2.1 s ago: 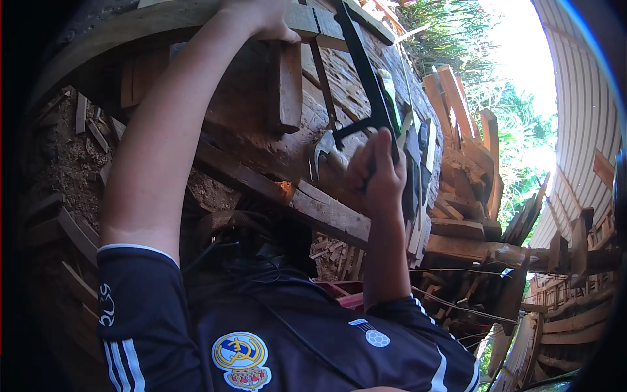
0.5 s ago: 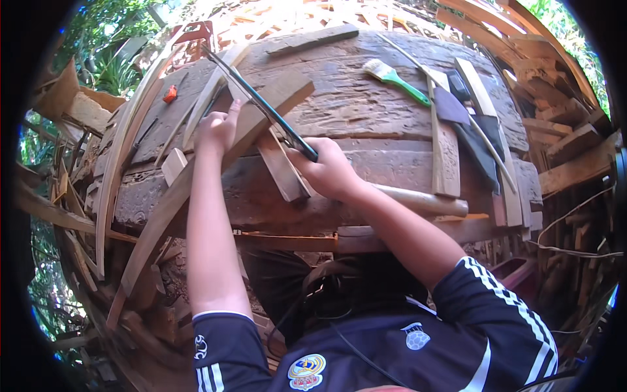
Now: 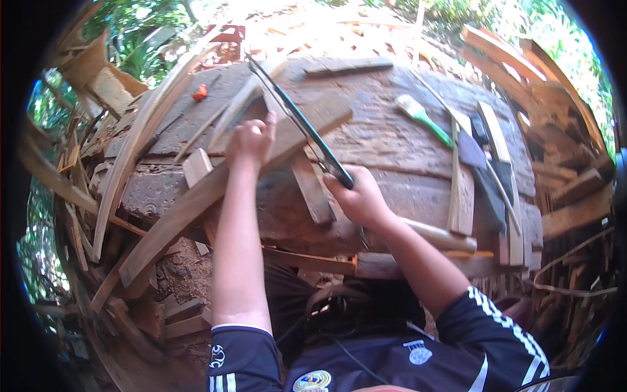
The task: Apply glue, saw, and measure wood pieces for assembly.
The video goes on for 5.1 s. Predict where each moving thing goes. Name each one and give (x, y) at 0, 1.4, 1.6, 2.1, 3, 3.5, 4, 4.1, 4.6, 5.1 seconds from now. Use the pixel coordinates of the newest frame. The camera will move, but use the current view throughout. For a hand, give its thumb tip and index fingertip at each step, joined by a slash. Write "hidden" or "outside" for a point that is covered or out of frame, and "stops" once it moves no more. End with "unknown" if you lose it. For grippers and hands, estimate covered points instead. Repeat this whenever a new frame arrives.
teal hacksaw: (302, 122) (312, 119) (339, 123) (308, 113) (337, 130) (301, 104) (326, 125) (304, 117) (300, 105) (304, 115)
long curved wooden beam with saw cut: (211, 188) (203, 203) (208, 197) (203, 206) (200, 194) (210, 188) (210, 183) (210, 188) (207, 189) (210, 184)
left hand: (272, 112)/(263, 134) (275, 118)/(267, 130) (286, 109)/(277, 120) (280, 111)/(273, 124) (281, 110)/(278, 117) (277, 111)/(271, 118) (277, 106)/(272, 117) (274, 112)/(269, 126) (293, 130)/(272, 118) (293, 161)/(274, 127)
right hand: (325, 177)/(337, 190) (346, 162)/(359, 178) (398, 197)/(408, 213) (363, 162)/(376, 178) (380, 197)/(392, 215) (330, 138)/(345, 154) (373, 187)/(386, 204) (342, 165)/(356, 181) (327, 154)/(339, 169) (321, 165)/(325, 175)

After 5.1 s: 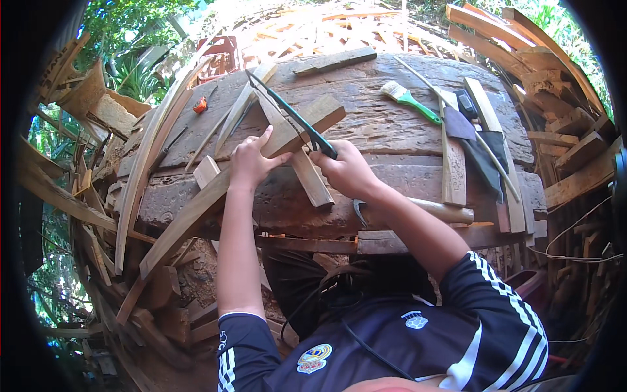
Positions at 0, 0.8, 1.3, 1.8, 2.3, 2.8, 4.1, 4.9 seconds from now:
teal hacksaw: (292, 114) (280, 95) (271, 81) (278, 86) (298, 109) (301, 114) (321, 118) (355, 135)
long curved wooden beam with saw cut: (218, 186) (205, 194) (200, 185) (202, 180) (207, 177) (203, 181) (211, 172) (203, 180)
left hand: (290, 157)/(269, 129) (278, 134)/(266, 134) (269, 117)/(252, 135) (287, 134)/(262, 129) (281, 135)/(257, 128) (282, 129)/(256, 124) (285, 128)/(258, 126) (275, 127)/(248, 117)
right hand: (312, 156)/(318, 164) (306, 138)/(321, 153) (302, 122)/(313, 137) (297, 114)/(308, 127) (345, 155)/(363, 174) (348, 164)/(364, 183) (356, 163)/(374, 178) (405, 196)/(423, 218)

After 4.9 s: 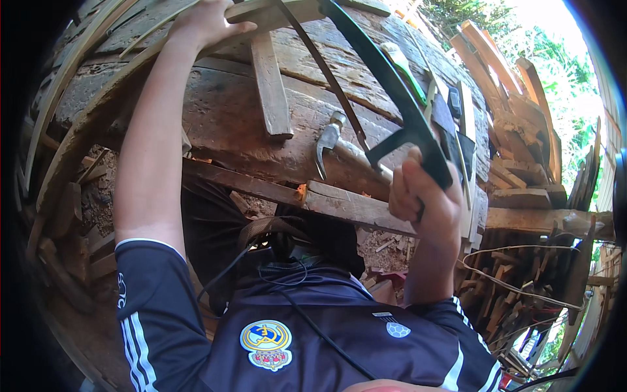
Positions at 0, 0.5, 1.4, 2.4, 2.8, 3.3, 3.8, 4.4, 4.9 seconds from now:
teal hacksaw: (380, 69) (402, 76) (338, 63) (317, 25) (306, 31) (346, 54) (353, 58) (345, 58) (328, 49)
long curved wooden beam with saw cut: (137, 69) (146, 70) (166, 94) (144, 95) (147, 89) (145, 86) (152, 82) (159, 80) (169, 76)
left hand: (253, 29)/(226, 9) (260, 36)/(229, 18) (273, 72)/(235, 39) (276, 58)/(243, 32) (273, 61)/(245, 30) (279, 63)/(253, 27) (283, 63)/(254, 27) (281, 63)/(252, 34) (281, 72)/(256, 37)
right hand: (410, 161)/(418, 193) (451, 162)/(441, 187) (377, 121)/(374, 143) (334, 78)/(337, 107) (314, 90)/(323, 118) (374, 152)/(373, 189) (365, 151)/(362, 178) (357, 148)/(359, 180) (329, 117)/(330, 141)

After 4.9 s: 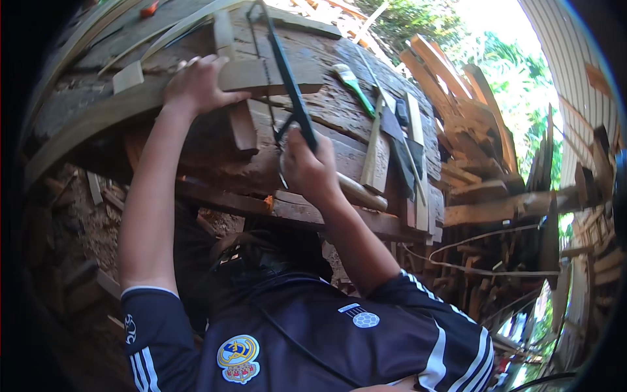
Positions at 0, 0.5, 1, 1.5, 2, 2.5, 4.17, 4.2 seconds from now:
teal hacksaw: (286, 73) (271, 54) (273, 50) (453, 73) (392, 123) stops
long curved wooden beam with saw cut: (147, 98) (147, 101) (147, 104) (147, 103) (147, 100) (156, 98) (181, 114) (183, 114)
measuring tape strip: (398, 120) (398, 120) (398, 120) (398, 120) (398, 120) (393, 116) (299, 91) (279, 85)
left hand: (246, 96)/(225, 64) (250, 95)/(225, 65) (243, 96)/(221, 66) (246, 91)/(221, 61) (236, 89)/(214, 60) (243, 91)/(220, 60) (190, 138)/(190, 100) (192, 138)/(188, 103)
right hand: (290, 134)/(291, 155) (276, 110)/(278, 126) (273, 91)/(270, 107) (452, 138)/(442, 158) (422, 162)/(417, 172) (415, 171)/(419, 166) (416, 180)/(422, 175) (402, 170)/(407, 164)

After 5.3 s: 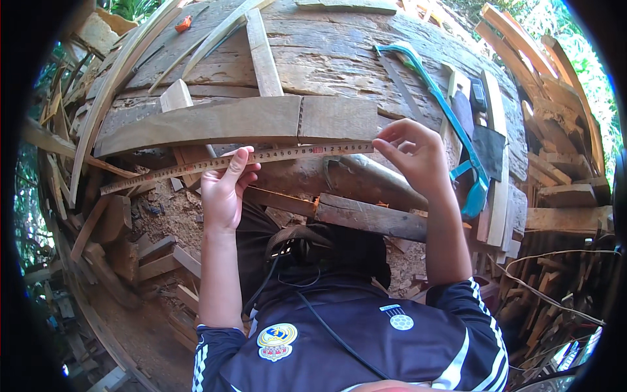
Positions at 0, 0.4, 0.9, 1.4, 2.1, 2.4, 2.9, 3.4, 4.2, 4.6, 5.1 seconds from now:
measuring tape strip: (240, 160) (247, 155) (250, 155) (260, 147) (290, 146) (290, 144) (292, 143) (293, 140) (255, 139) stops
left hand: (240, 154)/(247, 149) (238, 149)/(245, 147) (266, 146)/(271, 144) (271, 142)/(279, 145) (276, 147)/(278, 155) (274, 143)/(277, 154) (271, 143)/(274, 150) (269, 138)/(277, 151) (289, 135)/(295, 148) stops
right hand: (376, 146)/(380, 139) (371, 150)/(375, 143) (370, 146)/(391, 136) (378, 148)/(384, 144) (384, 147)/(386, 142) (385, 146)/(387, 139) (376, 144)/(379, 138) (379, 140)/(379, 135) (386, 138)/(387, 135) stops

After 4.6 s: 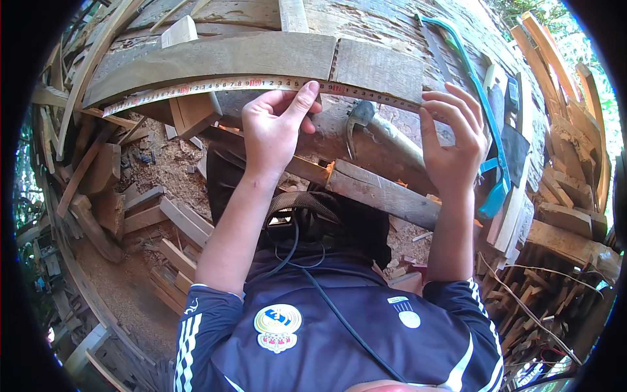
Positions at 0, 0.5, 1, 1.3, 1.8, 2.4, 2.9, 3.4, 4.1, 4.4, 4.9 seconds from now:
long curved wooden beam with saw cut: (253, 59) (253, 59) (253, 59) (253, 59) (253, 59) (253, 59) (253, 59) (253, 59) (253, 59) (246, 51) (226, 25)
measuring tape strip: (269, 83) (272, 83) (305, 77) (313, 77) (295, 77) (297, 77) (296, 78) (281, 77) outside stops
left hand: (313, 85)/(315, 102) (315, 85)/(316, 100) (312, 87)/(310, 103) (312, 87)/(309, 102) (312, 84)/(312, 101) (313, 80)/(312, 97) (315, 84)/(315, 99) (296, 91)/(301, 102) (224, 16)/outside (280, 80)/(280, 23) (298, 32)/outside
right hand: (426, 112)/(427, 107) (425, 111)/(427, 106) (422, 111)/(426, 108) (421, 111)/(425, 107) (423, 111)/(426, 106) (425, 108)/(428, 104) (424, 109)/(427, 105) (416, 113)/(423, 110) (437, 109)/(437, 104) (438, 103)/(438, 98) (435, 108)/(437, 102)

